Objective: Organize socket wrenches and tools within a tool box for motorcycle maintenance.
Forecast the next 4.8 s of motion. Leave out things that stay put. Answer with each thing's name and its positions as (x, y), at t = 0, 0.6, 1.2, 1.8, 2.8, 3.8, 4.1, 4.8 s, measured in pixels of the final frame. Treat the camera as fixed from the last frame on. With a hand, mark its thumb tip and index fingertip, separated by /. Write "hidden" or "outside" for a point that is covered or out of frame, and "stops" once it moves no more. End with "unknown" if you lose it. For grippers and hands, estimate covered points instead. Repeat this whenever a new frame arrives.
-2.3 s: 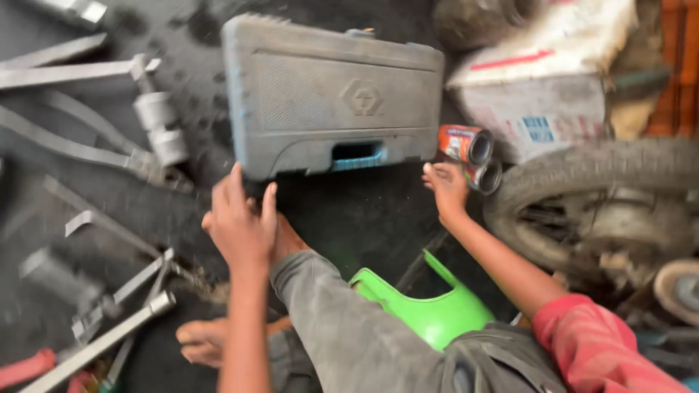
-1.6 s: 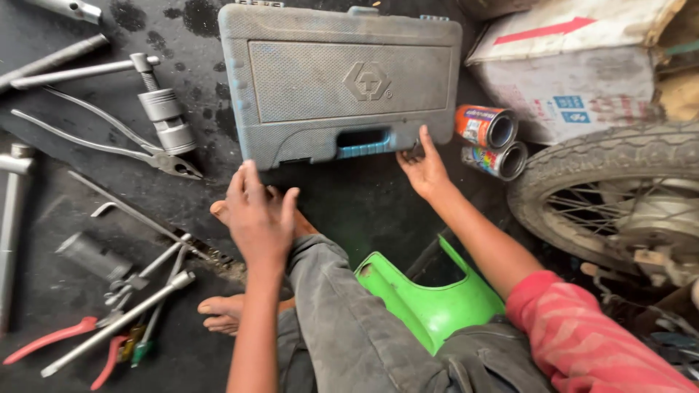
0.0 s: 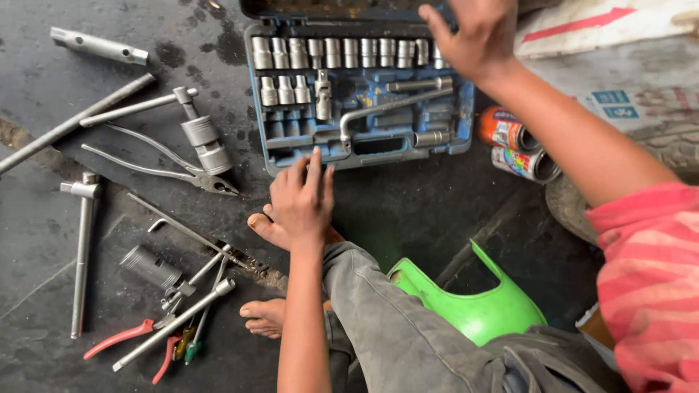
blue-grey socket set case: (360, 93) (367, 75) stops
L-shaped socket handle: (388, 106) (328, 164) (54, 329) (81, 284) (265, 205) (190, 236) stops
sliding T-bar socket handle: (83, 253) (83, 253) (83, 253) (83, 253) (423, 138) (381, 184) (332, 208) (135, 269)
short socket extension bar: (418, 84) (418, 84) (418, 84) (418, 84) (418, 84) (418, 84) (423, 85) (155, 229)
left hand: (328, 167)/(314, 148) (308, 182)/(249, 167) (73, 303)/(75, 297) (95, 279)/(90, 284) (274, 211)/(270, 194) (369, 218)/(358, 215) (324, 239)/(310, 242) (96, 282)/(144, 275)
right hand: (428, 20)/(440, 4) (362, 172)/(361, 158) (167, 174)/(158, 163) (251, 195)/(249, 186) (446, 119)/(420, 125) (445, 141)/(441, 147) (425, 100)/(429, 77) (187, 220)/(191, 216)

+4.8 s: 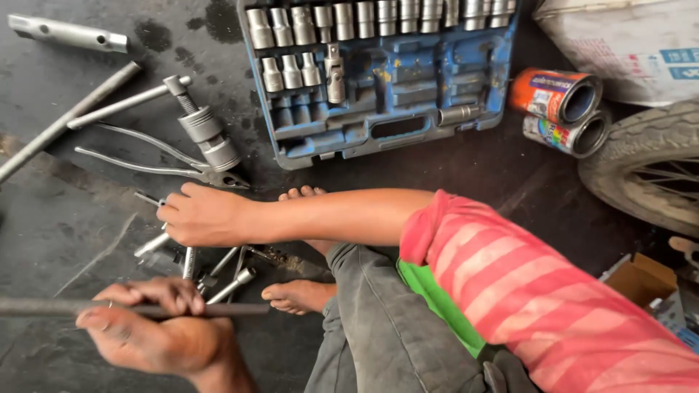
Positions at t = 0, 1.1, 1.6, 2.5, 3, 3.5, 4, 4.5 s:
sliding T-bar socket handle: (131, 309) (423, 50) (414, 48) (413, 71) (409, 58) (396, 62) (401, 68) (401, 74)
short socket extension bar: (156, 242) (163, 219) stops
left hand: (93, 328)/(145, 305) (355, 116)/(340, 85) (333, 89)/(337, 42) (355, 73)/(359, 47) (345, 70)/(348, 38) (323, 69)/(335, 36) (335, 69)/(340, 45) (342, 81)/(345, 55)
right hand: (188, 231)/(192, 225) (419, 63)/(419, 43) (407, 53)/(411, 41) (460, 81)/(467, 55) (466, 52)/(471, 35) (467, 64)/(467, 50) (448, 76)/(459, 52) (399, 79)/(401, 60)

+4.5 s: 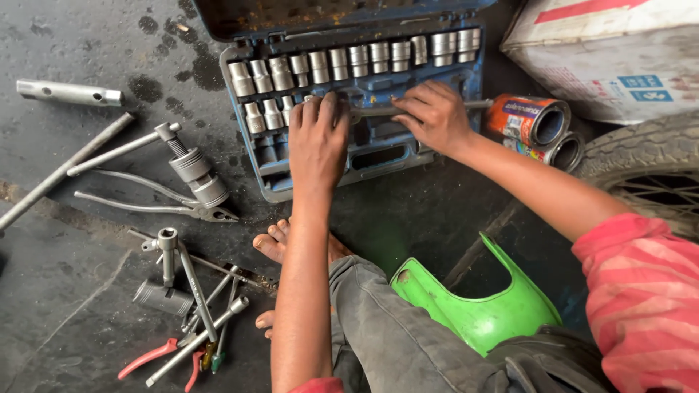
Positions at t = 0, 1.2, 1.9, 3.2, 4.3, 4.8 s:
left hand: (340, 124)/(343, 101) (333, 141)/(332, 123) (328, 138)/(329, 118) (349, 135)/(341, 113) (344, 128)/(346, 102) (350, 127)/(349, 112)
right hand: (395, 119)/(397, 102) (360, 137)/(361, 113) (371, 141)/(367, 111) (366, 115)/(366, 103) (481, 85)/(504, 74) (438, 120)/(455, 86)

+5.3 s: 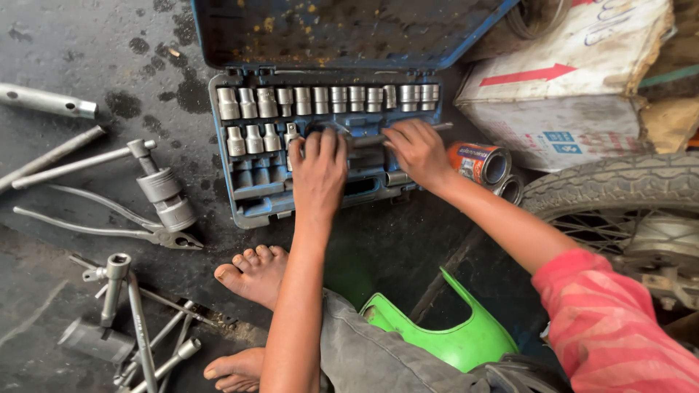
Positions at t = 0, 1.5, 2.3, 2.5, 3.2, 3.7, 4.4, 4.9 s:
sliding T-bar socket handle: (375, 139) (345, 159) (332, 174) (332, 181) (351, 189) (349, 185) (361, 179) (376, 176)
left hand: (336, 154)/(336, 133) (288, 176)/(286, 155) (262, 203)/(262, 184) (268, 211)/(268, 191) (267, 229)/(268, 207) (288, 209)/(273, 196) (314, 195)/(299, 184) (315, 192)/(304, 185)
right hand: (389, 144)/(388, 131) (403, 161)/(407, 151) (373, 169)/(369, 158) (376, 173)/(373, 163) (347, 203)/(347, 180) (327, 206)/(334, 182) (367, 185)/(369, 162) (440, 165)/(438, 158)

